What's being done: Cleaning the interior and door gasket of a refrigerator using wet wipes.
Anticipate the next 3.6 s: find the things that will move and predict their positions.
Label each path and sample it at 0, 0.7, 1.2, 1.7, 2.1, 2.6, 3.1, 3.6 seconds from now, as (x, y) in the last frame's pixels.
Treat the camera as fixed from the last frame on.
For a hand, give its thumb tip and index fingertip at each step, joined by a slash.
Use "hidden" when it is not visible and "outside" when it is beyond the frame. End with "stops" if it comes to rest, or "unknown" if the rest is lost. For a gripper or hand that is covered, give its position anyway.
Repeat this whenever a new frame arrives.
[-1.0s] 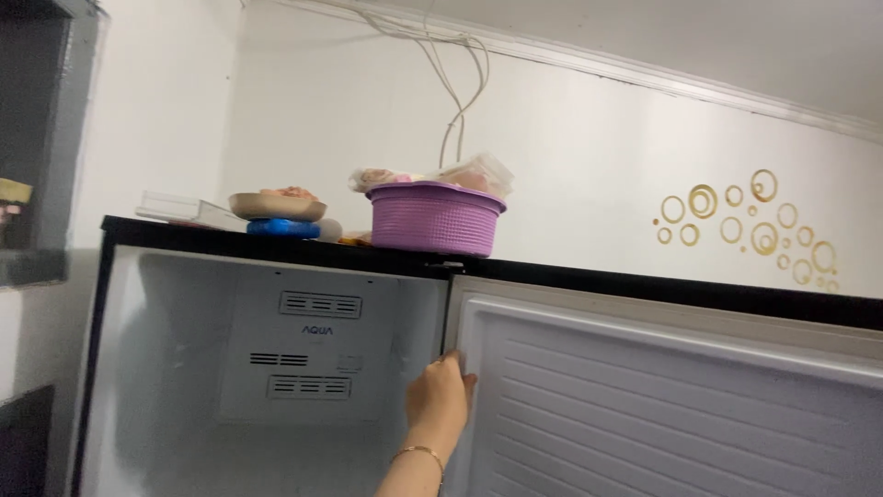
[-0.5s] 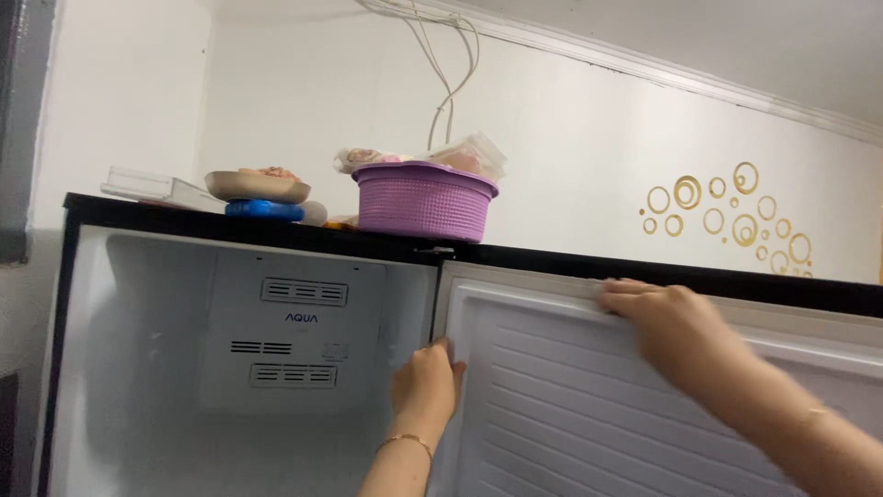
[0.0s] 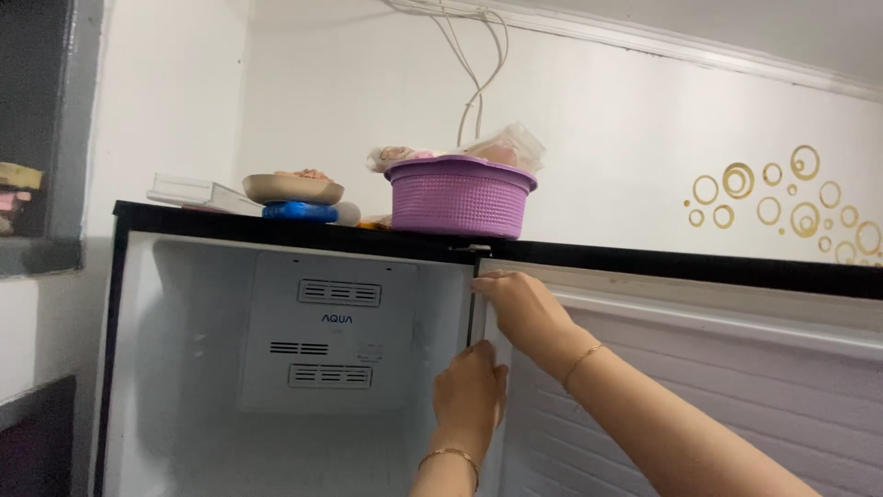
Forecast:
white wet wipe: (754, 311) outside outside (729, 349) (599, 333) (480, 319) (505, 333) (475, 331)
left hand: (504, 370)/(490, 375) (500, 373)/(484, 357) (497, 374)/(481, 365) (501, 373)/(485, 363) (496, 375)/(485, 376) (473, 383)/(476, 360) (489, 380)/(473, 359) (491, 384)/(479, 380)
right hand: (513, 300)/(480, 279) outside outside (787, 361)/(724, 301) (580, 324)/(556, 288) (487, 364)/(476, 321) (535, 354)/(513, 318) (506, 330)/(488, 313)

